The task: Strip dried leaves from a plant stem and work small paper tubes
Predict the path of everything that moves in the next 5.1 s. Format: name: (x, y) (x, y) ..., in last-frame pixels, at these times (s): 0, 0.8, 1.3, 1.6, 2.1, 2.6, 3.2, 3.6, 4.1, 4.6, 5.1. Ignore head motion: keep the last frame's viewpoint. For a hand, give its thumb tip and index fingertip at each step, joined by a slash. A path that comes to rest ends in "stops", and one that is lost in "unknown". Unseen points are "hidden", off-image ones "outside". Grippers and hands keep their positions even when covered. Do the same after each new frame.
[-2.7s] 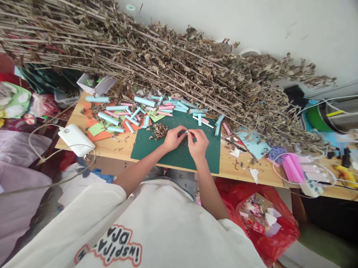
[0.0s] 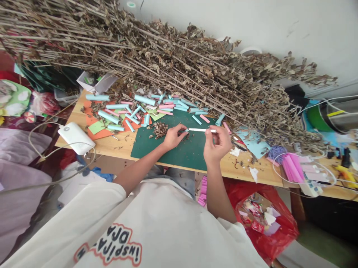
thin white stick: (202, 130) (195, 126) (195, 127) (194, 126) (193, 126) (193, 125) (192, 125) (194, 125) (192, 125) (206, 123) (197, 126)
right hand: (208, 130)/(208, 128) (199, 125)/(196, 120) (197, 124)/(194, 122) (197, 124)/(195, 123) (196, 124)/(193, 124) (197, 124)/(194, 121) (196, 124)/(194, 122) (196, 125)/(191, 127) (194, 124)/(190, 126) (211, 122)/(203, 122) (188, 128)/(187, 128)

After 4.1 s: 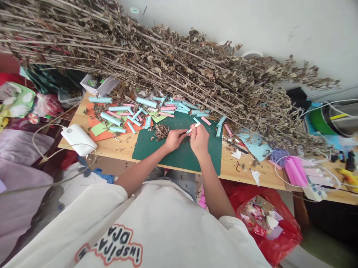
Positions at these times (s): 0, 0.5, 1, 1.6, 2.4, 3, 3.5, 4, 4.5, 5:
thin white stick: (194, 127) (207, 126) (198, 129) (205, 132) (209, 137) stops
right hand: (196, 126)/(191, 128) (213, 125)/(204, 125) (190, 130)/(189, 130) (195, 132)/(197, 138) (193, 137)/(190, 137) (192, 129)/(190, 129) (191, 132)/(190, 129) (187, 130)/(186, 132) (190, 130)/(187, 128) (193, 132)/(191, 130)

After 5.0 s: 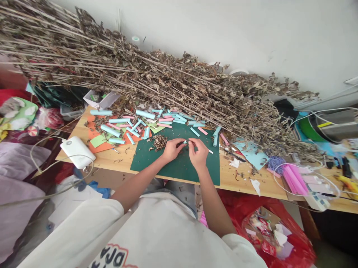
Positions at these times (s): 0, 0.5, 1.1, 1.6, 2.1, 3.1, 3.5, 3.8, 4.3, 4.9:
thin white stick: (205, 148) (205, 148) (205, 148) (205, 148) (205, 148) (201, 145) (204, 139) (196, 140) (190, 137) (194, 138)
right hand: (190, 142)/(188, 140) (197, 141)/(194, 141) (192, 145)/(190, 144) (189, 141)/(186, 139) (185, 140)/(184, 141) (202, 146)/(200, 145) (204, 138)/(206, 138) (196, 141)/(196, 140) (189, 139)/(187, 139) (196, 138)/(194, 137)

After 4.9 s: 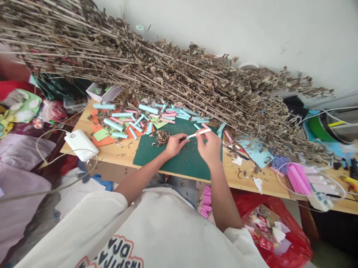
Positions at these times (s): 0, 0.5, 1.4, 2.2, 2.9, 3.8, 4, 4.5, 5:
thin white stick: (199, 133) (203, 136) stops
right hand: (200, 134)/(197, 133) (203, 141)/(203, 141) (192, 142)/(192, 139) (195, 141)/(195, 140) (194, 141)/(190, 140) (191, 141)/(189, 139) (192, 142)/(192, 136) (191, 144)/(191, 141) (196, 140)/(194, 139)

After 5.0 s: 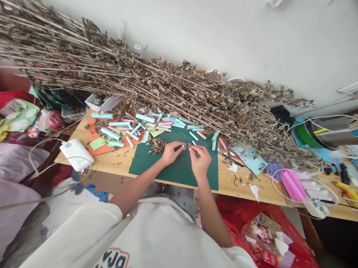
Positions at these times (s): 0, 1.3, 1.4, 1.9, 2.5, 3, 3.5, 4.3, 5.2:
thin white stick: (196, 146) (196, 146) (196, 146) (196, 146) (196, 146) hidden hidden (196, 148) (187, 146)
right hand: (192, 148)/(190, 147) (186, 148)/(190, 141) (187, 148)/(189, 142) (187, 149)/(185, 146) (187, 148)/(184, 148) (187, 146)/(182, 142) (187, 147)/(184, 148) (199, 151)/(198, 150) (189, 149)/(186, 147)

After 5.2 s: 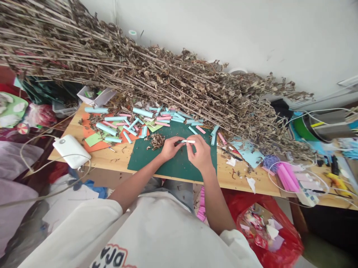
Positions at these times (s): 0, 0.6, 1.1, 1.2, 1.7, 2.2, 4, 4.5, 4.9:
right hand: (189, 144)/(186, 142) (186, 139)/(183, 138) (186, 138)/(184, 138) (187, 137)/(185, 137) (185, 139)/(183, 138) (187, 138)/(184, 138) (188, 123)/(188, 138) (188, 122)/(188, 137) (185, 124)/(188, 138)

